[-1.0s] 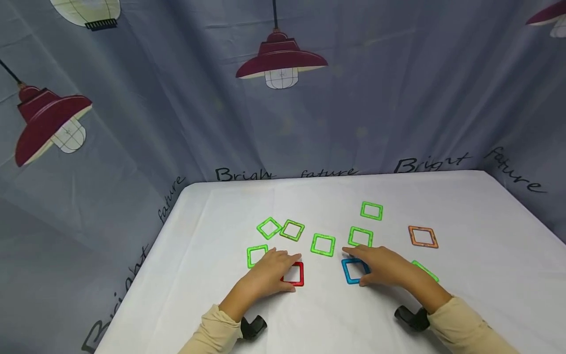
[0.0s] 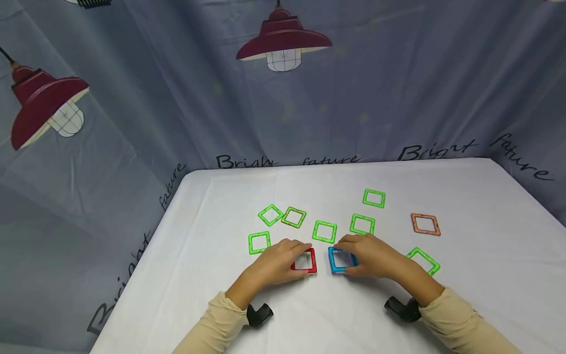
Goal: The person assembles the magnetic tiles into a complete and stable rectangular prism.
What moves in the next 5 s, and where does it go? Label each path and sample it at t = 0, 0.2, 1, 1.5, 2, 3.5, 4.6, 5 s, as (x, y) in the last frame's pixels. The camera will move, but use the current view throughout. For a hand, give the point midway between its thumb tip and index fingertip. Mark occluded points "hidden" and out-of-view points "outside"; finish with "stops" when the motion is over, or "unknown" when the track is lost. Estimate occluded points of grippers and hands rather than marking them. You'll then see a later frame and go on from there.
blue square magnetic tile: (343, 261) (340, 261) (331, 259) (332, 262) stops
green square magnetic tile: (259, 243) (259, 243) (259, 243) (259, 243) (259, 243) (261, 243) (288, 259) (293, 261)
left hand: (318, 260) (319, 260) (320, 257) (321, 261) (322, 265) (275, 241) (303, 259) (307, 262)
right hand: (347, 261) (344, 262) (335, 261) (336, 264) (336, 269) stops

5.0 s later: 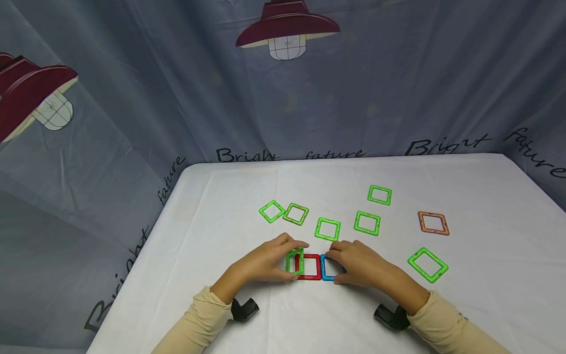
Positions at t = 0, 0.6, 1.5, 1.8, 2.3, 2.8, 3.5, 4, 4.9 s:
green square magnetic tile: (272, 210) (272, 210) (272, 210) (272, 210) (270, 213) (270, 216) (272, 225) (281, 231) (304, 239)
right hand: (338, 271) (338, 270) (337, 272) (330, 264) (282, 214) (275, 218) (276, 225) (287, 233) (312, 241)

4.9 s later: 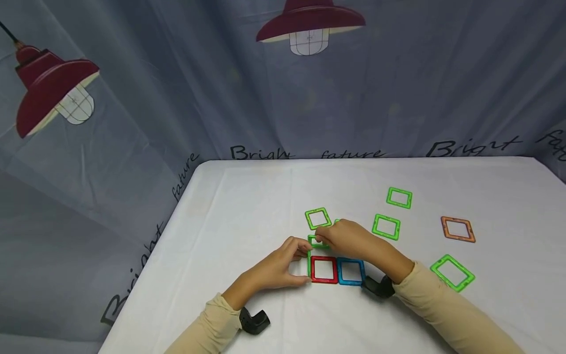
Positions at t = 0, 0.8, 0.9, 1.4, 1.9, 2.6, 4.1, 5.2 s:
green and orange square magnetic tile: (318, 218) (318, 218) (318, 218) (318, 218) (318, 218) (317, 218) (324, 218) (350, 243)
right hand: (328, 244) (329, 252) (329, 252) (330, 252) (329, 252) (328, 226) (328, 218) (349, 244)

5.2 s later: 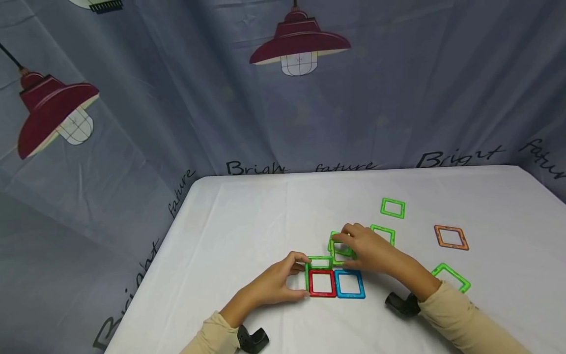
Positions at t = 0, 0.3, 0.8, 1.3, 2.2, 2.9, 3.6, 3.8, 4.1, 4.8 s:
green square magnetic tile: (341, 244) (341, 244) (341, 244) (341, 244) (341, 244) (341, 244) (340, 242) (340, 242) (347, 243) (374, 261)
right hand: (344, 254) (345, 257) (345, 257) (346, 259) (347, 262) (349, 262) (346, 234) (346, 235) (354, 238) (379, 249)

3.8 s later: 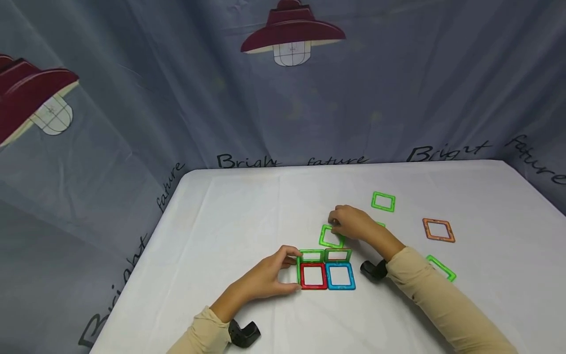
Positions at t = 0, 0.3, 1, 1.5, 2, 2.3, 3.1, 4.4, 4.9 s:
green square magnetic tile: (333, 236) (339, 237) (365, 255) (368, 266) (366, 270) (362, 268) (355, 267) stops
right hand: (338, 230) (346, 232) (370, 243) (372, 260) (369, 265) (361, 260) stops

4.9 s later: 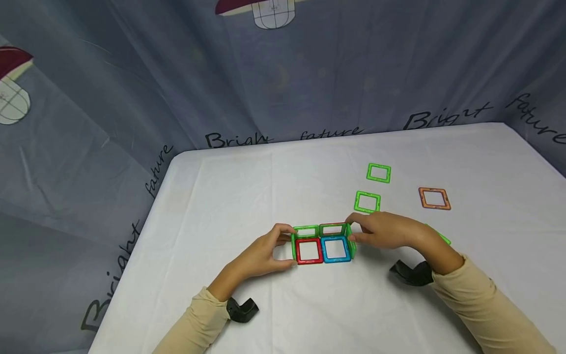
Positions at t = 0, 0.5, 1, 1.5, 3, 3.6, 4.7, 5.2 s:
green square magnetic tile: (367, 203) (367, 203) (367, 203) (368, 202) (303, 238) stops
right hand: (354, 235) (353, 231) (366, 205) (373, 202) (310, 239) (311, 239) (356, 196) unknown

